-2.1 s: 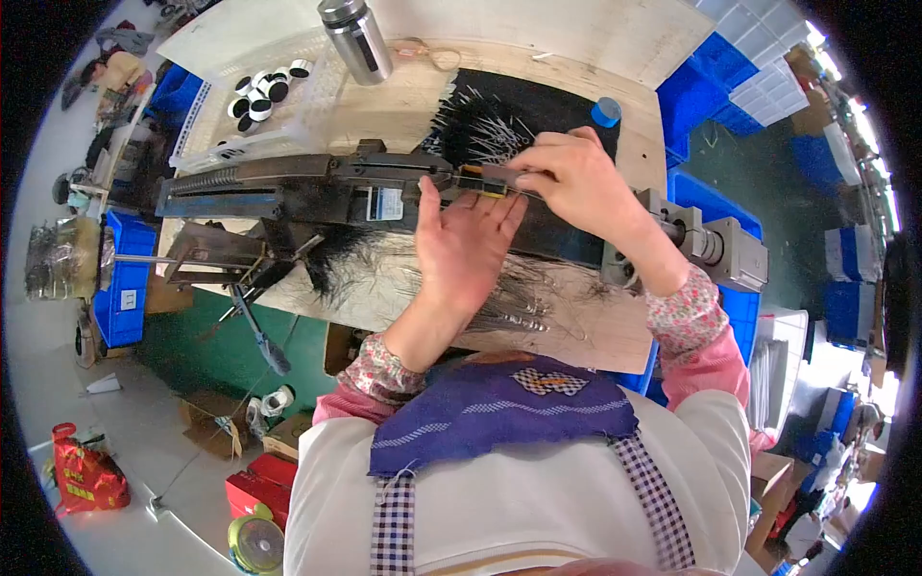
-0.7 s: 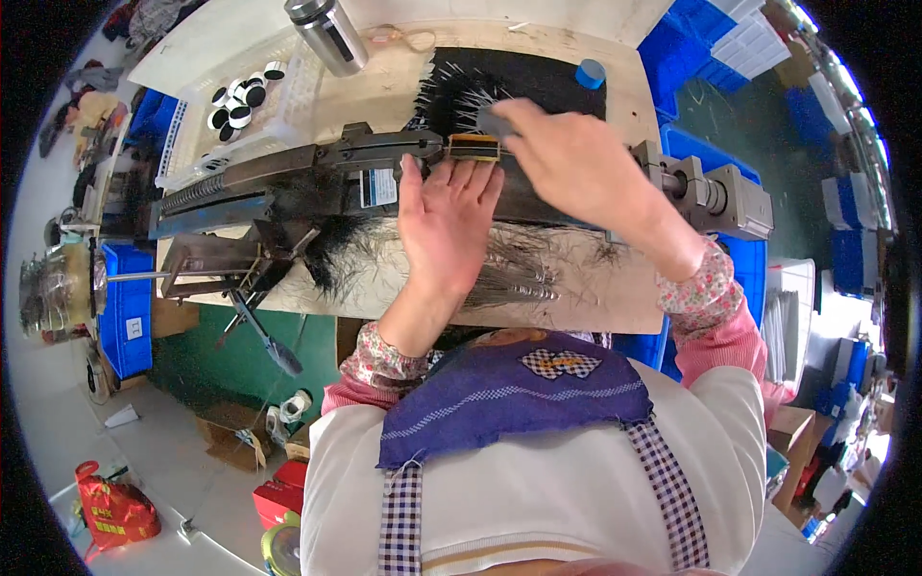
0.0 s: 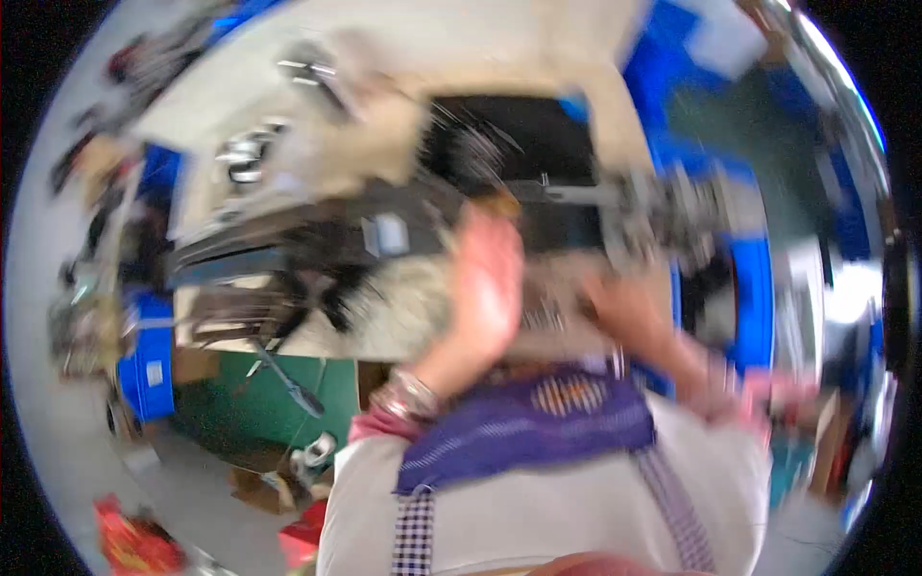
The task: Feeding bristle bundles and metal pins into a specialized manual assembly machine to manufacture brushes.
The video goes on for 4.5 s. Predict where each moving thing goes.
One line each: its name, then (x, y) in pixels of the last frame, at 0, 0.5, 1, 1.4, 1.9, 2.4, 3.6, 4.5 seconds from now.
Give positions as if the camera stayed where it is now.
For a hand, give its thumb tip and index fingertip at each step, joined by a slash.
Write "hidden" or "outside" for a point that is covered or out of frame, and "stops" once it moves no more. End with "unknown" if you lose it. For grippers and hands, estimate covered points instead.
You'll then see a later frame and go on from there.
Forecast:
small yellow tray: (498, 206) (539, 212) stops
flat grey metal plate: hidden hidden (589, 250) (518, 286) (530, 233) (539, 192) (518, 201) hidden
cream-wrapped clamp handle: hidden (469, 259) (469, 259) (469, 259) (469, 259) (468, 250) (453, 239) (356, 259)
blue-handled lever: (300, 395) (300, 395) (270, 365) (306, 387) stops
thin metal wire pin: hidden (560, 251) hidden hidden hidden (518, 188) hidden hidden
left hand: (457, 228)/(480, 211) (347, 338)/(308, 315) (315, 359)/(275, 362) (502, 306)/(500, 296) (463, 295)/(469, 281) (502, 281)/(519, 281) (473, 280)/(493, 279) (533, 221)/(528, 225)
right hand: (588, 313)/(579, 288) (599, 296)/(607, 287) (574, 251)/(577, 240) (533, 282)/(504, 278) (570, 191)/(563, 180) (551, 193)/(539, 177) (544, 211)/(532, 194) (563, 170)/(564, 149)

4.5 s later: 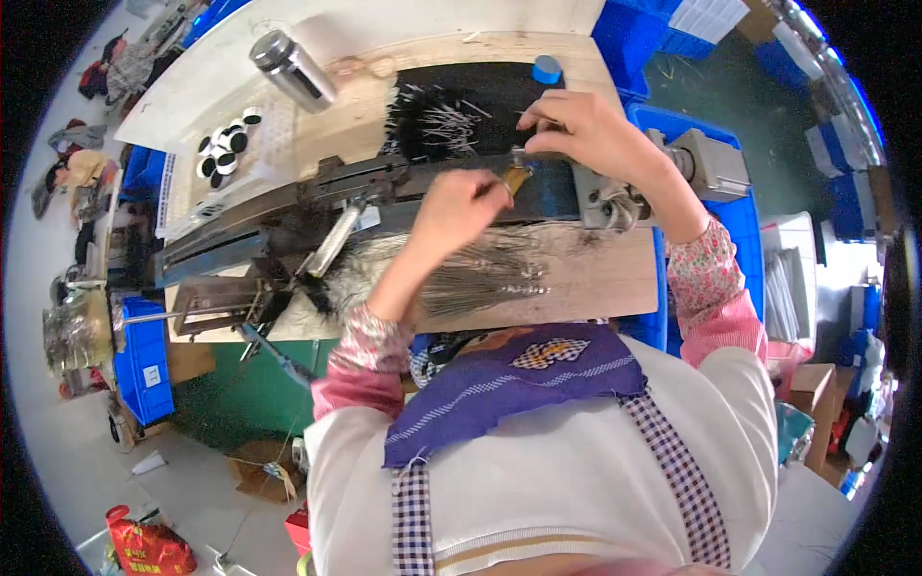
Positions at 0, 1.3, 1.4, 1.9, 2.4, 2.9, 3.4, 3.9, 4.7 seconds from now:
small yellow tray: (516, 177) (516, 177) (516, 177) (509, 223) (562, 279) (448, 161) (449, 163) (438, 166) (440, 162)
flat grey metal plate: hidden hidden hidden (513, 214) (564, 265) (468, 142) (456, 147) (444, 153) (439, 146)
cream-wrapped clamp handle: (334, 240) (404, 230) (415, 236) stops
left hand: (504, 193)/(501, 198) (444, 243)/(438, 247) (342, 267)/(362, 275) (305, 277)/(322, 269) (481, 158)/(494, 174) (447, 168)/(467, 180) (402, 164)/(478, 146) (381, 184)/(455, 155) (384, 183)/(454, 156)
right hand: (530, 141)/(530, 121) (451, 182)/(429, 170) (492, 222)/(462, 207) (525, 213)/(527, 204) (570, 268)/(567, 256) (470, 159)/(454, 148) (459, 133)/(442, 115) (466, 155)/(450, 147) (462, 147)/(443, 136)

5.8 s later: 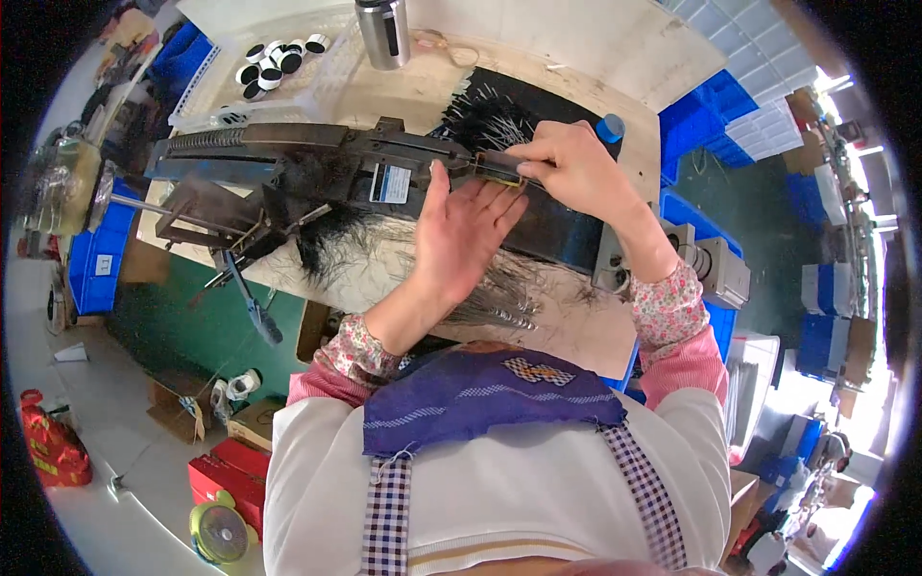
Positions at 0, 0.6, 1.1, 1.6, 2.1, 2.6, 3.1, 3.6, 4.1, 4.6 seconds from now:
small yellow tray: (497, 173) (489, 164) (499, 187) (553, 236) stops
flat grey metal plate: (503, 161) hidden hidden (551, 292) (580, 289) (697, 278) (616, 234) (531, 198) (527, 181) (523, 162)
cream-wrapped clamp handle: (465, 234) (465, 234) (465, 234) (465, 234) (465, 234) (465, 234) (465, 234) (437, 194) (442, 219) (442, 219)
blue-handled lever: (261, 318) (261, 318) (261, 318) (261, 318) (254, 293) (231, 318) (265, 318) stops
thin metal wire pin: hidden hidden hidden hidden (529, 258) (604, 273) (545, 198) (541, 151) (538, 113) (487, 152)
left hand: (435, 159)/(503, 168) (431, 159)/(493, 173) (477, 197)/(497, 190) (255, 254)/(204, 257) (291, 270)/(228, 290) (246, 308)/(203, 307) (426, 268)/(433, 276) (411, 191)/(427, 202) (547, 227)/(543, 224) (445, 149)/(460, 136)
right hand: (524, 169)/(511, 158) (527, 196)/(520, 162) (543, 290)/(540, 262) (536, 295)/(546, 288) (558, 285)/(569, 284) (672, 266)/(669, 259) (583, 211)/(580, 196) (555, 205)/(547, 191) (551, 148)/(554, 135) (504, 169)/(502, 150)

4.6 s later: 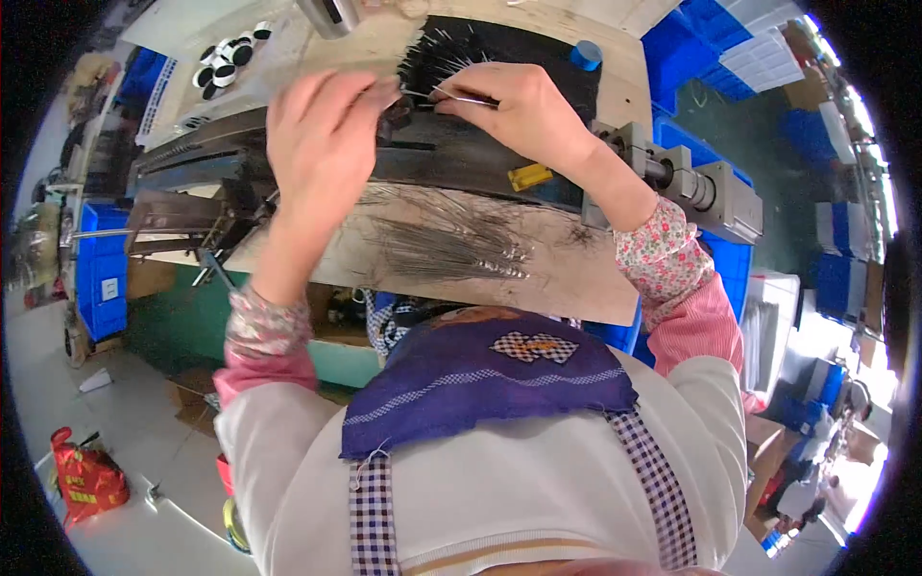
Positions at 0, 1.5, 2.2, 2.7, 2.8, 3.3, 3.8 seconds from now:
small yellow tray: (530, 177) (499, 136) (520, 192) (462, 111) (469, 111) (449, 113) (450, 121)
flat grey metal plate: (473, 98) hidden hidden (493, 88) (492, 76) (502, 53) (451, 110)
thin metal wire pin: (422, 95) (494, 122) stops
left hand: (375, 102)/(387, 85) (517, 160)/(516, 189) (460, 113)/(475, 135) (460, 116)/(482, 137) (451, 113)/(474, 137) (385, 105)/(478, 106) (386, 122)/(458, 111)
right hand: (452, 109)/(447, 90) (489, 168)/(509, 146) (542, 188)/(549, 170) (485, 112)/(479, 106) (482, 105)/(472, 99) (501, 66)/(488, 40) (481, 112)/(467, 99)

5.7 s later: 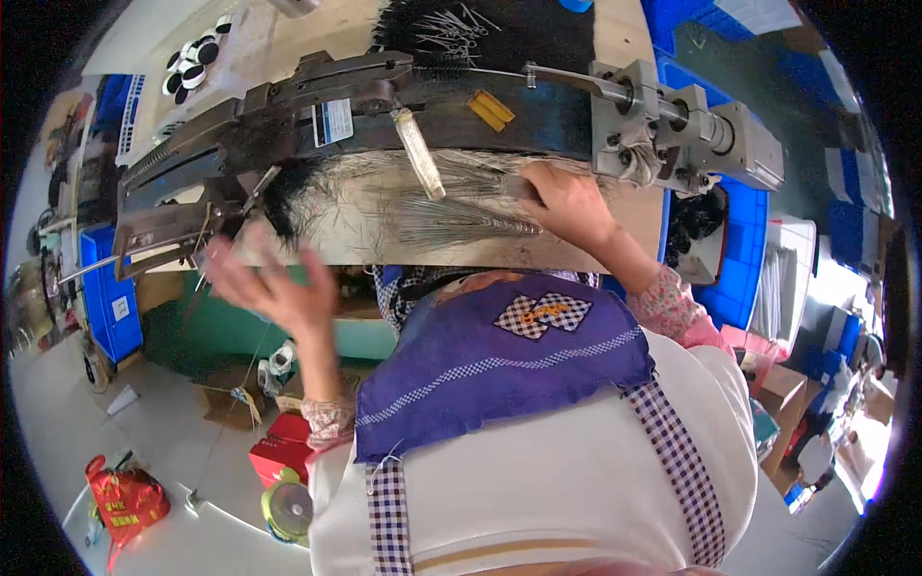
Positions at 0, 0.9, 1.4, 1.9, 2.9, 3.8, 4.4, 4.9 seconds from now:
small yellow tray: (491, 109) (491, 109) (491, 109) (491, 109) (491, 109) (519, 152) (539, 115) (427, 71)
flat grey metal plate: (516, 186) (592, 95) (486, 82) (454, 79) (394, 78) hidden hidden hidden
cream-wrapped clamp handle: (419, 154) (419, 154) (358, 118) (303, 152) (308, 139) (391, 150) stops
thin metal wire pin: hidden (496, 74) (469, 31) (449, 2) hidden (477, 76) stops
left hand: (302, 240)/(251, 223) (383, 218)/(391, 222) (320, 133)/(336, 149) (508, 114)/(505, 107) (282, 108)/(346, 92) (277, 195)/(293, 193) (419, 81)/(431, 87) (414, 79)/(436, 92)
right hand: (526, 195)/(529, 176) (567, 95)/(545, 71) (523, 79)/(494, 63) (477, 13)/outside (421, 79)/(415, 69) (515, 142)/(528, 128) (561, 112)/(553, 84) (451, 70)/(435, 60)

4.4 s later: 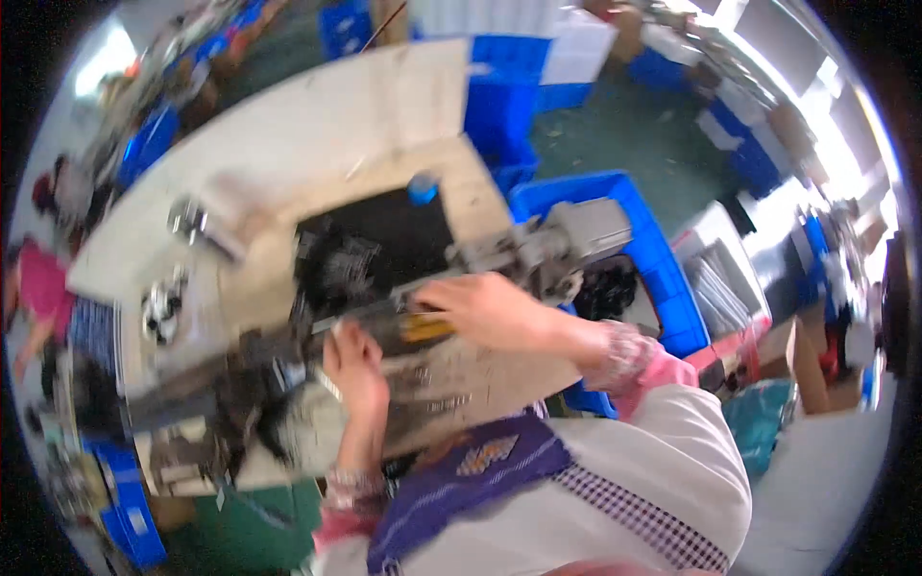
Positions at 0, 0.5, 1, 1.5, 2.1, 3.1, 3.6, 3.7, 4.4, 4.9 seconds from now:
small yellow tray: (426, 327) (346, 315) (357, 315) (357, 315) (341, 315) (346, 316) (338, 323) (344, 323) (392, 324) (392, 324)
flat grey metal plate: hidden hidden hidden (351, 302) (343, 306) (332, 299) (380, 331) (389, 337) (437, 366) (475, 335)
blue-handled lever: (274, 516) (274, 516) (274, 516) (274, 516) (274, 516) (274, 516) (274, 516) (274, 516) (231, 487) (264, 515)
left hand: (342, 324)/(352, 325) (338, 324)/(357, 329) (309, 340)/(372, 298) (310, 338)/(364, 300) (294, 334)/(345, 306) (292, 348)/(343, 316) (298, 337)/(339, 330) (306, 329)/(336, 318) (270, 473)/(232, 469) (294, 466)/(242, 459)
right hand: (438, 319)/(424, 302) (359, 313)/(347, 305) (372, 285)/(351, 277) (369, 296)/(358, 291) (372, 299)/(354, 297) (354, 290)/(340, 284) (373, 329)/(365, 307) (375, 318)/(357, 299) (433, 376)/(438, 367) (454, 338)/(450, 328)

